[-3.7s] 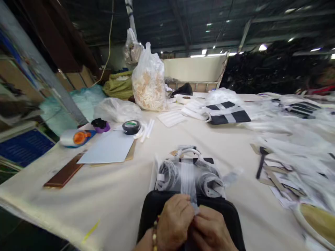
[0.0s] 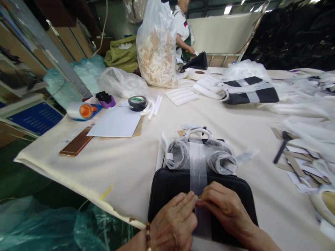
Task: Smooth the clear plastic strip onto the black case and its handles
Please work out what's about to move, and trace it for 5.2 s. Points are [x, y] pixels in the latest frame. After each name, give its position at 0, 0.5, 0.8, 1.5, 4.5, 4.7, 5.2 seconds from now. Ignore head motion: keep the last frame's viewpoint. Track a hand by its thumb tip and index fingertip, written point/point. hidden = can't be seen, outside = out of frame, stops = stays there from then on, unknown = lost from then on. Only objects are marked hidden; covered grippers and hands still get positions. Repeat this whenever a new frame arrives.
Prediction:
clear plastic strip: [199, 184] [198, 181] [198, 180] [198, 180] [198, 179] [198, 178] [197, 173]
left hand: [191, 226]/[196, 217] [189, 221]/[196, 218] [195, 225]/[200, 217] [202, 226]/[208, 214] [206, 221]/[204, 205] [206, 220]/[204, 204] [202, 213]/[203, 202]
right hand: [199, 198]/[201, 206] [197, 195]/[200, 204] [197, 194]/[198, 201] [201, 190]/[201, 199] [227, 203]/[235, 217] [211, 199]/[219, 209] [205, 185]/[207, 192]

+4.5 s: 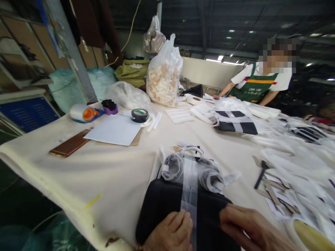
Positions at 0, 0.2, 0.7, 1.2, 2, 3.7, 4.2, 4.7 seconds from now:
left hand: [195, 241]/[194, 224] [195, 239]/[193, 223] [192, 232]/[193, 221] [194, 238]/[193, 222] [195, 241]/[193, 226] unknown
right hand: [215, 219]/[222, 235] [201, 216]/[208, 226] [196, 203]/[197, 210] [196, 199]/[193, 194] [204, 227]/[190, 212] unknown

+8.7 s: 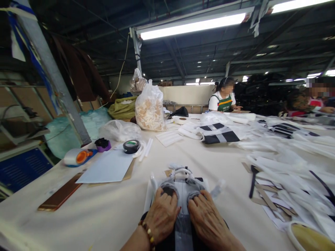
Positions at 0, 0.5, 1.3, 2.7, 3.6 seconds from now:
left hand: [180, 207]/[178, 195] [160, 187]/[154, 180] [158, 194]/[158, 180] [179, 198]/[177, 181] [201, 231]/[203, 203]
right hand: [194, 208]/[189, 214] [214, 192]/[213, 190] [209, 191]/[206, 182] [198, 190]/[196, 186] [231, 227]/[225, 219]

